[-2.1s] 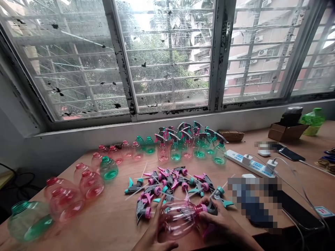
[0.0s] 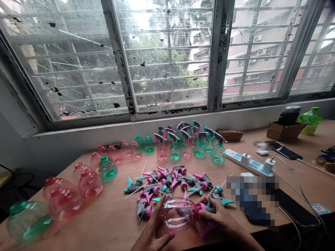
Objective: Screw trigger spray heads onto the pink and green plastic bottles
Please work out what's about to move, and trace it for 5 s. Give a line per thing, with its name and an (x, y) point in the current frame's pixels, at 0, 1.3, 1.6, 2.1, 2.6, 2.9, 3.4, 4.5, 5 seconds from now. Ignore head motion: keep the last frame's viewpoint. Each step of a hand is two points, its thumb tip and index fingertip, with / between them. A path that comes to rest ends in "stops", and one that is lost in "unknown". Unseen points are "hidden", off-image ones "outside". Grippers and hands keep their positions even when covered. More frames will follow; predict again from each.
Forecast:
left hand: (173, 234)/(165, 196) (174, 237)/(166, 195) (174, 240)/(168, 196) (173, 240)/(165, 194) (174, 237)/(165, 194) (170, 240)/(166, 197) (165, 224)/(168, 195) unknown

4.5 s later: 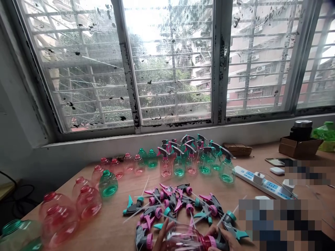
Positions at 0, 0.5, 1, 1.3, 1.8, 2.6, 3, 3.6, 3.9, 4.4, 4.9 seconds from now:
pink plastic bottle: hidden hidden (185, 244) (185, 247) (186, 248) outside stops

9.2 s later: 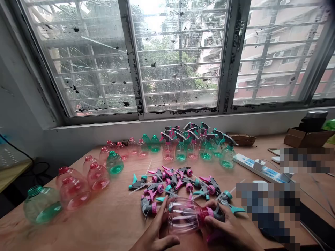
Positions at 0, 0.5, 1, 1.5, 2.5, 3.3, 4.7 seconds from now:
left hand: (178, 243)/(167, 192) (178, 243)/(168, 192) (177, 245)/(166, 194) (177, 244)/(167, 194) (178, 235)/(167, 192) (182, 238)/(171, 194) (182, 243)/(171, 194)

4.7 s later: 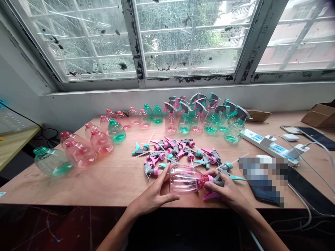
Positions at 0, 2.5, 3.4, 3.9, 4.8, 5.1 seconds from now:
pink plastic bottle: (185, 180) (187, 187) (185, 178) (184, 178) (182, 181) (182, 181)
pink and grey trigger spray head: (216, 181) (221, 186) (218, 178) (216, 178) (214, 180) (213, 181)

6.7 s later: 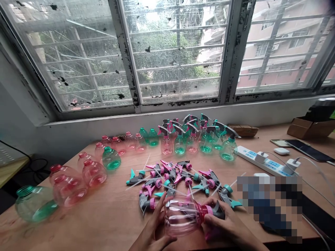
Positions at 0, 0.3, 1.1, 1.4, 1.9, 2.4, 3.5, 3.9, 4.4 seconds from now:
left hand: (174, 241)/(163, 192) (173, 241)/(165, 194) (173, 248)/(165, 194) (173, 243)/(162, 193) (173, 246)/(162, 193) (173, 248)/(163, 193) (172, 250)/(166, 196) (171, 249)/(163, 194) (171, 247)/(164, 193)

